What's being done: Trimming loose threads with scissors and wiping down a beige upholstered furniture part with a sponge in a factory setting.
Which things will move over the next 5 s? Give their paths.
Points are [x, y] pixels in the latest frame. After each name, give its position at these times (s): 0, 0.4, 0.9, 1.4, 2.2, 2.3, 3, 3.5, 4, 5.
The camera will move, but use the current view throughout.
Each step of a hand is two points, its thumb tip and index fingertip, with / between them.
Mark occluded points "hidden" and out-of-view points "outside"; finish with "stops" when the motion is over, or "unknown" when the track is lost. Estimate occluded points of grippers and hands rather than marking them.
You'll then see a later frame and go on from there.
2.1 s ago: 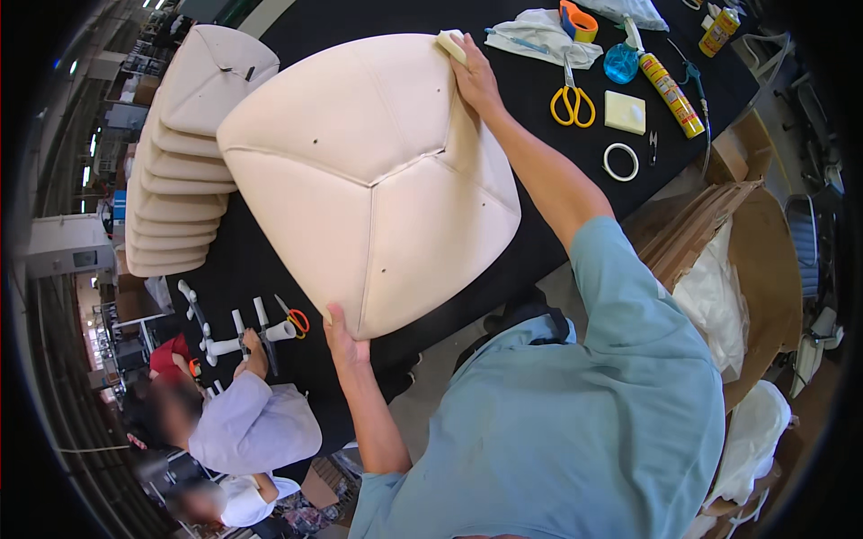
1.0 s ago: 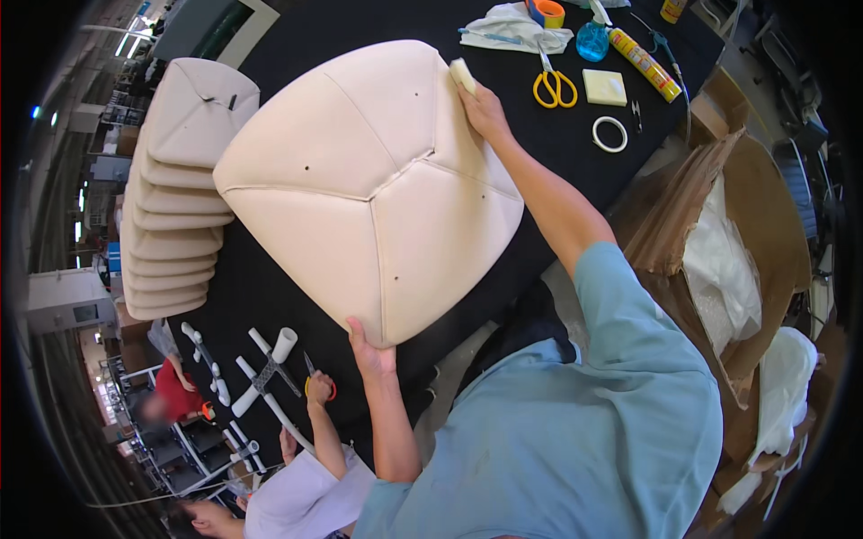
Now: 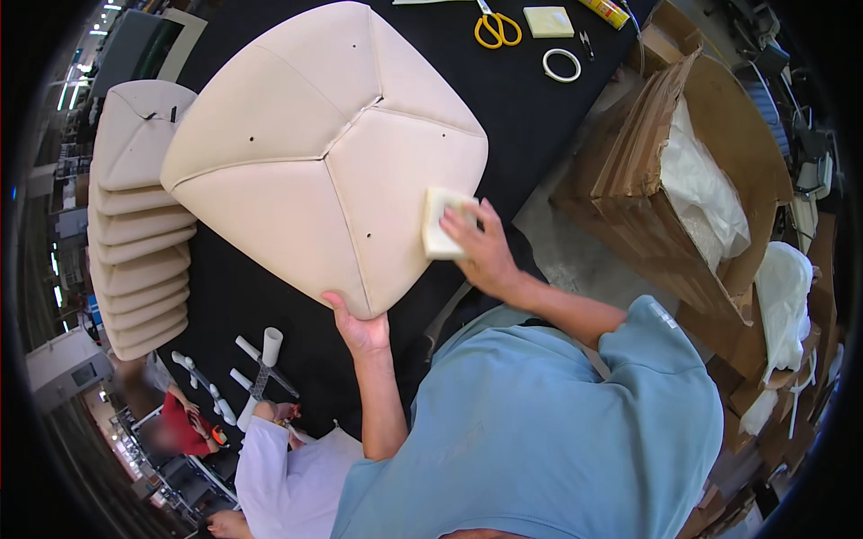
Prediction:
beige upholstered seat shell: [328, 155] [331, 155] [337, 171] [350, 176] [344, 168] [345, 170] [323, 179] [340, 170] [334, 178] [355, 174]
pale yellow sponge: [448, 224] [410, 217] [421, 193] [341, 134] [233, 247] [241, 253] [261, 76] [322, 23] [258, 127] [574, 10]
left hand: [322, 294]/[338, 263] [323, 290]/[338, 261] [346, 300]/[358, 276] [305, 293]/[321, 267] [311, 271]/[336, 250] [312, 270]/[337, 250] [265, 265]/[279, 247] [239, 247]/[259, 235] [242, 253]/[259, 239] [227, 268]/[243, 248]
right hand: [456, 244]/[445, 209] [433, 227]/[409, 196] [435, 224]/[415, 183] [362, 154]/[324, 129] [254, 244]/[235, 243] [257, 254]/[242, 251] [262, 79]/[278, 64] [333, 34]/[331, 23] [285, 137]/[248, 134] [578, 17]/[577, 4]

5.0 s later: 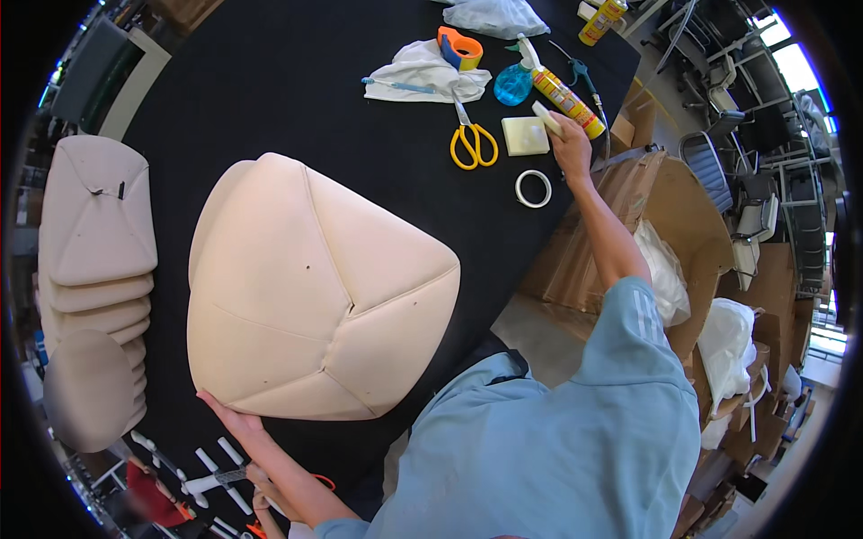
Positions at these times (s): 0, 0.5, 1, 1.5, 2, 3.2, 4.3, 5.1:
beige upholstered seat shell: [313, 290] [310, 290] [306, 313] [300, 311] [298, 313] [304, 306] [298, 311] [302, 304]
pale yellow sponge: [547, 119] [476, 174] [248, 308] [254, 286] [220, 301] [263, 305] [197, 291] [291, 212]
left hand: [197, 392]/[206, 366] [211, 373]/[222, 354] [208, 363]/[226, 345] [208, 364]/[227, 343] [207, 366]/[226, 346] [206, 376]/[222, 353] [210, 395]/[228, 353] [211, 396]/[223, 366]
right hand: [550, 127]/[551, 112] [486, 168]/[483, 152] [281, 297]/[239, 319] [290, 274]/[246, 300] [245, 298]/[212, 308] [295, 280]/[244, 281] [216, 304]/[192, 295] [320, 228]/[276, 215]

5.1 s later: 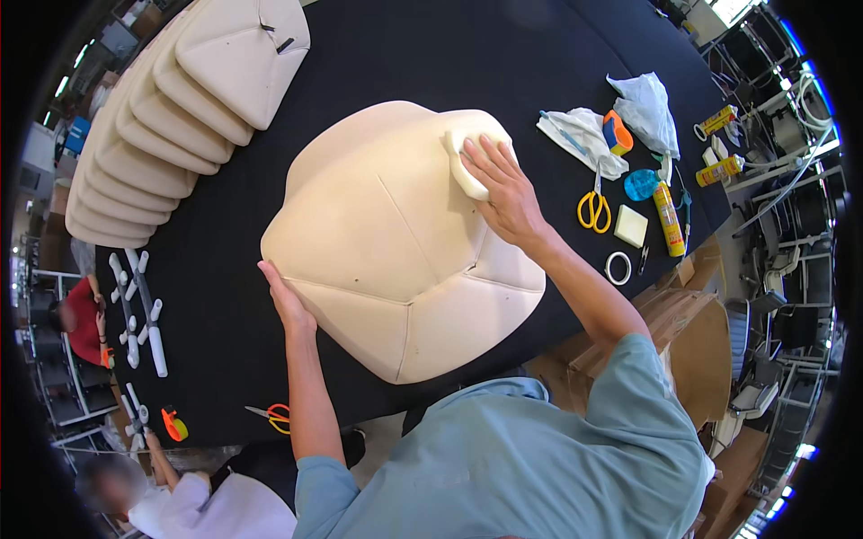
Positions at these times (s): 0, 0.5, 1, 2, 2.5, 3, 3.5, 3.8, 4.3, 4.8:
pale yellow sponge: [471, 162] [485, 99] [437, 177] [424, 225] [489, 122] [463, 110] [406, 123] [270, 224] [497, 131] [487, 194]
left hand: [257, 263]/[280, 248] [256, 257]/[282, 241] [256, 262]/[280, 246] [259, 249]/[284, 239] [249, 266]/[269, 262] [243, 277]/[263, 266] [249, 278]/[274, 268] [232, 313]/[265, 269] [239, 289]/[277, 262] [240, 296]/[275, 276]
right hand: [480, 190]/[461, 155] [480, 121]/[483, 95] [457, 211]/[421, 175] [449, 241]/[413, 215] [489, 136]/[481, 135] [471, 122]/[456, 110] [405, 132]/[396, 119] [289, 262]/[289, 256] [503, 167]/[485, 124] [496, 226]/[473, 190]

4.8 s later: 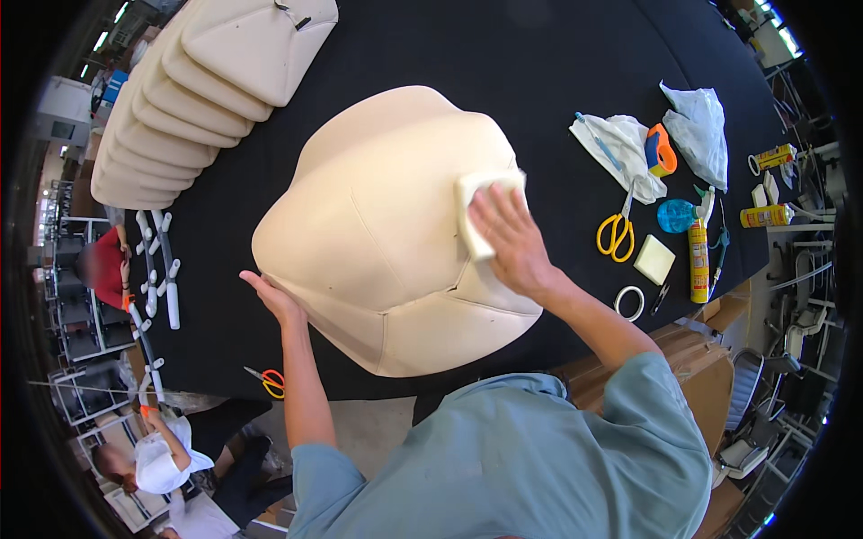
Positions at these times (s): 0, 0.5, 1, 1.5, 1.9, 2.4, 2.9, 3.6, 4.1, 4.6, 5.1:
beige upholstered seat shell: [398, 234] [400, 232] [400, 232] [400, 234] [402, 240] [401, 234] [400, 233] [401, 230] [387, 248] [402, 240] [400, 237]
pale yellow sponge: [487, 210] [478, 134] [464, 110] [319, 236] [356, 165] [306, 259] [453, 216] [489, 112] [278, 188] [345, 286] [466, 253]
left hand: [241, 277]/[278, 259] [239, 276]/[275, 256] [242, 281]/[281, 261] [237, 288]/[278, 251] [252, 284]/[290, 243] [237, 296]/[258, 256] [243, 284]/[278, 254] [242, 290]/[277, 262] [252, 304]/[262, 259] [246, 299]/[274, 262] [254, 259]/[273, 246]
right hand: [494, 245]/[468, 207] [483, 165]/[464, 130] [455, 127]/[460, 103] [346, 265]/[319, 253] [376, 188]/[345, 160] [339, 288]/[311, 286] [476, 243]/[433, 216] [492, 123]/[486, 107] [289, 193]/[311, 175] [385, 302]/[343, 300] [473, 278]/[444, 255]

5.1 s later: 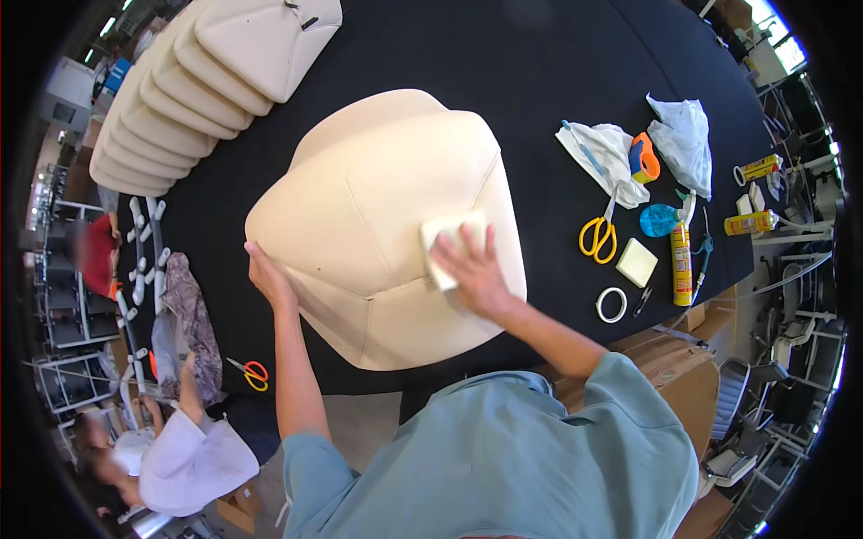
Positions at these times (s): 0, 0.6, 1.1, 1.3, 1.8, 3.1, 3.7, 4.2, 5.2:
beige upholstered seat shell: [388, 232] [388, 227] [390, 216] [393, 222] [346, 155] [301, 215] [284, 198] [324, 220] [331, 304]
pale yellow sponge: [452, 247] [516, 168] [547, 182] stops
pale yellow sponge: [636, 263] [636, 263] [636, 263] [636, 263] [636, 263] [636, 263] [622, 247] [698, 188] [184, 420]
left hand: [245, 243]/[264, 234] [240, 251]/[261, 242] [239, 231]/[262, 226] [240, 242]/[264, 232] [179, 373]/[185, 312] [283, 422]/[258, 372] [248, 437]/[232, 384] [310, 452]/[272, 392] [370, 468]/[349, 434]
right hand: [458, 274]/[431, 248] [524, 179]/[522, 160] [510, 153]/[487, 160] [521, 152]/[503, 186] [606, 170]/[543, 161] [587, 204]/[580, 189] [628, 258]/[641, 261] [701, 202]/[713, 183] [214, 316]/[120, 230]

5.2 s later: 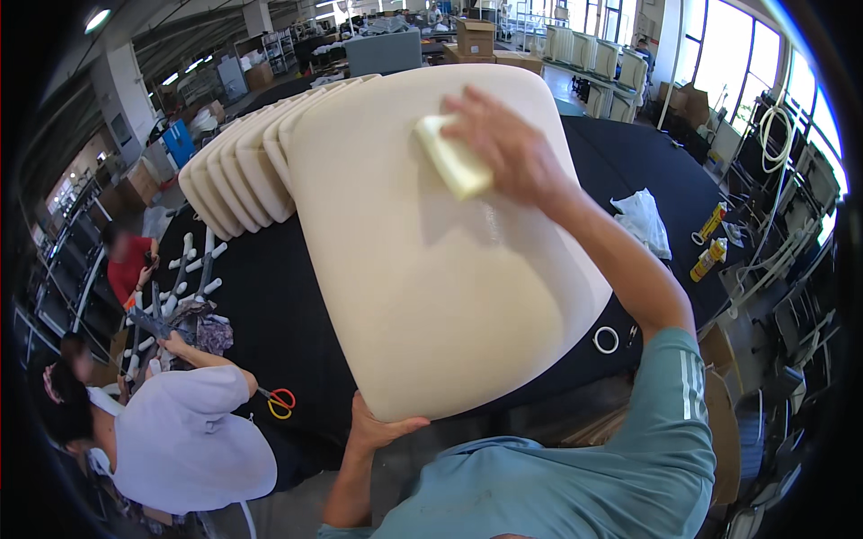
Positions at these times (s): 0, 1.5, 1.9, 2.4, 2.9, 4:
beige upholstered seat shell: [442, 243] [469, 237] [465, 237] [453, 231] stops
pale yellow sponge: [454, 156] [556, 95] [473, 81] [336, 98] [416, 84] [338, 73]
left hand: [428, 422]/[413, 385] [440, 404]/[429, 384] [450, 401]/[436, 376] [447, 393]/[433, 370] [452, 396]/[438, 373] [452, 387]/[435, 365]
right hand: [467, 150]/[453, 121] [547, 121]/[555, 79] [476, 98]/[473, 51] [365, 148]/[332, 125] [430, 119]/[405, 74] [362, 88]/[338, 65]

